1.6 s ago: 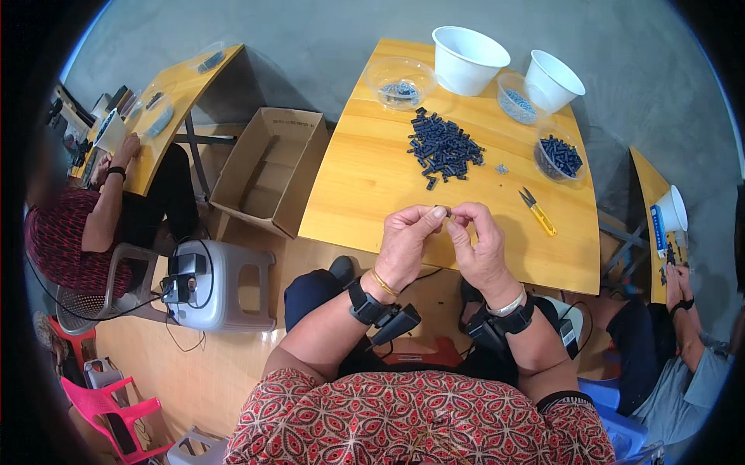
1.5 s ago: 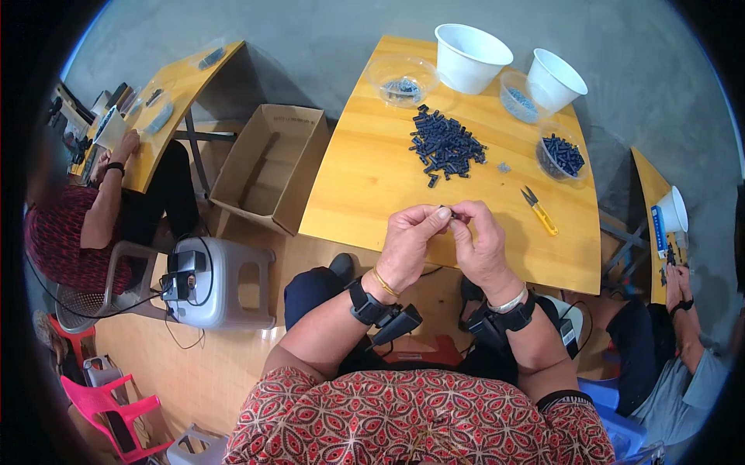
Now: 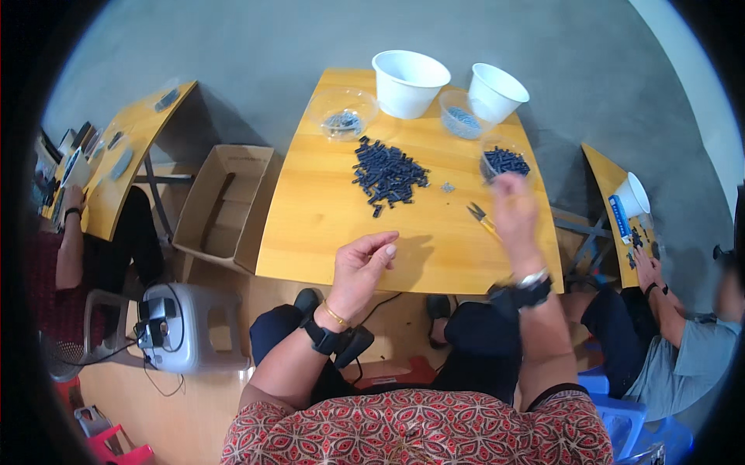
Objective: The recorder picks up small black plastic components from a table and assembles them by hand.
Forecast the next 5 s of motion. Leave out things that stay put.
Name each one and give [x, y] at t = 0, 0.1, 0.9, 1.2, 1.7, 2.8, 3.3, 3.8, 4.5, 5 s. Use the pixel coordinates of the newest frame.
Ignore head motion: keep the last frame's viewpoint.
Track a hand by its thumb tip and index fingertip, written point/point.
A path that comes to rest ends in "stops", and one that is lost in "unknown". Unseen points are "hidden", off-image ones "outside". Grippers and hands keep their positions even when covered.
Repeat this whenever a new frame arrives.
small black plastic sleeve: [377, 210] [377, 210] [377, 210] [377, 210] hidden [386, 239] [378, 235] stops
small black plastic plug: hidden hidden hidden hidden hidden [408, 221] [424, 206] stops
left hand: [391, 250]/[396, 240] [394, 248]/[398, 238] [387, 254]/[393, 252] [378, 244]/[382, 240] [364, 240]/[362, 234] [377, 241]/[388, 236] [371, 239]/[382, 235] [377, 239]/[384, 231] [369, 236]/[382, 232] [371, 236]/[379, 229]
right hand: [495, 188]/[495, 183] [514, 165]/[514, 160] [414, 208]/[417, 206] [407, 211]/[407, 206] [389, 227]/[388, 223] [412, 223]/[402, 219] [427, 211]/[422, 208] [437, 204]/[437, 198] [429, 199]/[428, 197] [411, 227]/[409, 224]

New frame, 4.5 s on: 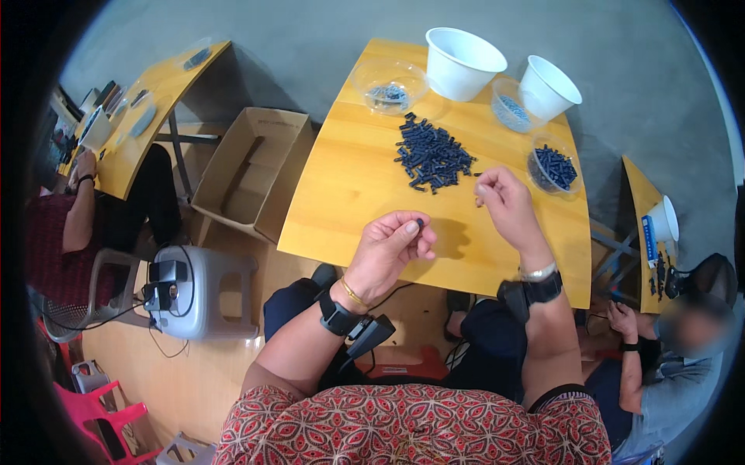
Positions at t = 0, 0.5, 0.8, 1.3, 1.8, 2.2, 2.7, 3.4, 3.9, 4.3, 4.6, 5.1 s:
small black plastic sleeve: [419, 222] [426, 223] [426, 224] [431, 228] [433, 228] [435, 230] [428, 228] [423, 222] stops
small black plastic plug: [481, 202] [481, 202] [481, 202] [481, 202] [481, 202] [481, 202] [481, 202] [479, 198] [448, 227] [455, 220] [455, 217] [439, 225]
tiny gray-blue insert: hidden [458, 216] [449, 225] [438, 228] [439, 228] hidden hidden hidden hidden hidden hidden hidden
right hand: [479, 192]/[479, 190] [459, 220]/[457, 217] [451, 227]/[450, 223] [443, 229]/[445, 225] [443, 233]/[444, 231] [445, 234]/[443, 227] [431, 254]/[435, 218] [480, 205]/[482, 200] [450, 233]/[452, 228] [453, 224]/[447, 216] [454, 223]/[454, 213] [447, 230]/[442, 224]

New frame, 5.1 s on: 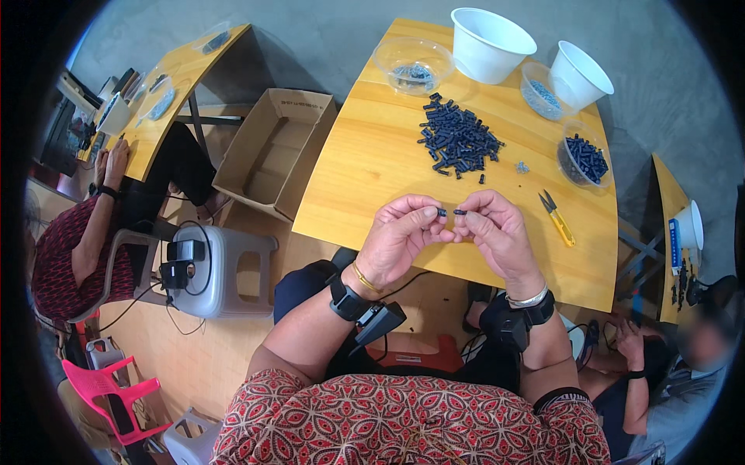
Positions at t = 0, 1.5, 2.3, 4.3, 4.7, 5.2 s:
small black plastic sleeve: [441, 212] [450, 222] [455, 218] [451, 203] [460, 211] [464, 212]
left hand: [427, 212]/[436, 207] [439, 222]/[447, 218] [443, 221]/[450, 214] [455, 217]/[451, 224] [447, 211]/[451, 217] [446, 215]/[452, 219]
right hand: [468, 217]/[463, 211] [458, 226]/[460, 226] [461, 226]/[461, 221] [486, 205]/[487, 200] [465, 223]/[468, 215] [473, 220]/[473, 213]

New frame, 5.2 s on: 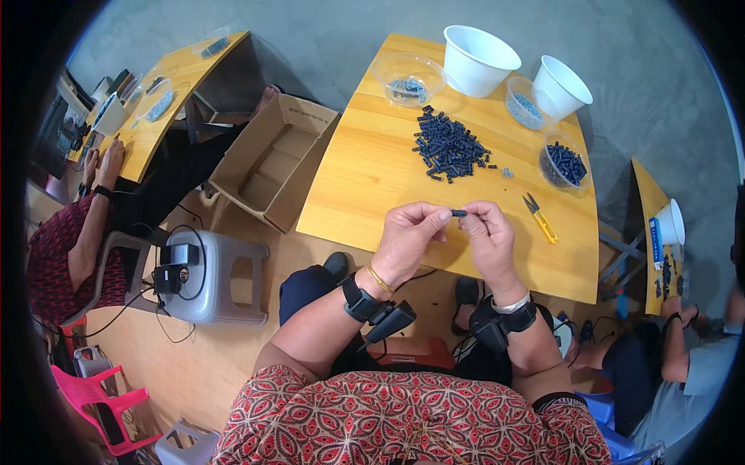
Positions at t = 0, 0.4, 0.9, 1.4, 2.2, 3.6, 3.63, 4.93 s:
small black plastic sleeve: [458, 213] [494, 214] hidden hidden hidden hidden hidden hidden
small black plastic sleeve: hidden hidden hidden hidden hidden [445, 229] [445, 230] [442, 211]
left hand: [442, 216]/[447, 220] [443, 223]/[447, 226] [431, 211]/[436, 211] [425, 210]/[431, 210] [427, 209]/[433, 208] [438, 232]/[441, 230] [439, 235]/[442, 233] [436, 218]/[441, 215]
right hand: [465, 220]/[466, 214] [501, 215]/[502, 208] [508, 173]/[509, 170] [485, 167]/[483, 163] [468, 180]/[463, 172] [456, 236]/[453, 229] [456, 236]/[453, 229] [503, 190]/[501, 183]

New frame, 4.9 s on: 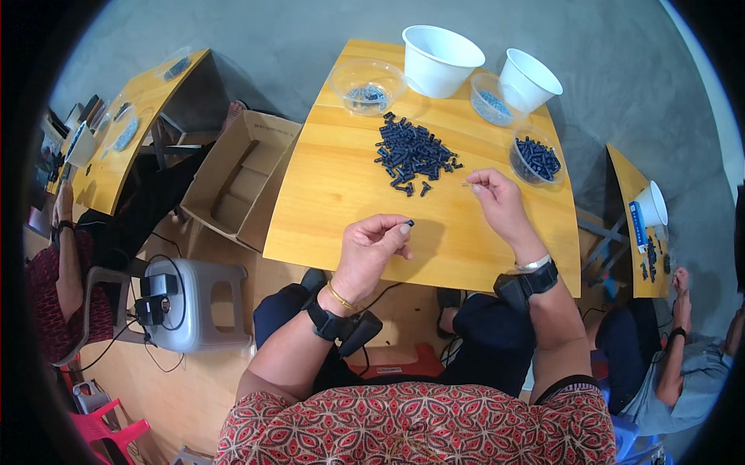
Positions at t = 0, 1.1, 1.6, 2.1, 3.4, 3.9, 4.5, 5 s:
small black plastic plug: [425, 188] [425, 188] [425, 188] [425, 188] [429, 188] [454, 187] [432, 220] [423, 223]
tiny gray-blue insert: [468, 184] [429, 222] [423, 226] hidden hidden hidden hidden hidden
right hand: [474, 192]/[471, 185] [432, 225]/[435, 222] [429, 228]/[430, 227] [422, 236]/[421, 227] [436, 194]/[435, 187] [461, 195]/[459, 191] [439, 225]/[437, 220] [428, 226]/[427, 222]

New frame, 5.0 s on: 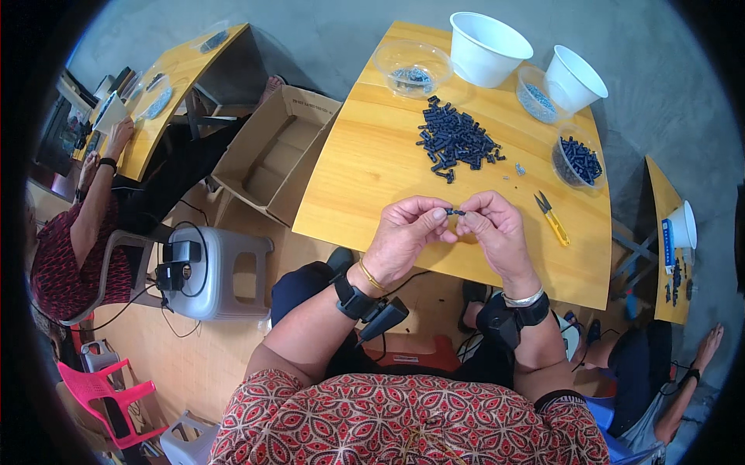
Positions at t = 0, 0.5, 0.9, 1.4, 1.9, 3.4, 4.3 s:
small black plastic sleeve: [449, 210] [453, 222] [455, 220] [457, 218] [465, 229] hidden [456, 206]
left hand: [437, 215]/[447, 210] [443, 220]/[450, 223] [442, 220]/[450, 221] [445, 221]/[451, 217] [458, 233]/[459, 229] [456, 242]/[454, 245] [441, 211]/[446, 215]
right hand: [465, 217]/[464, 212] [468, 225]/[467, 226] [465, 228]/[460, 225] [464, 226]/[467, 222] [472, 237]/[473, 238] [461, 197]/[460, 200] [464, 215]/[464, 208]

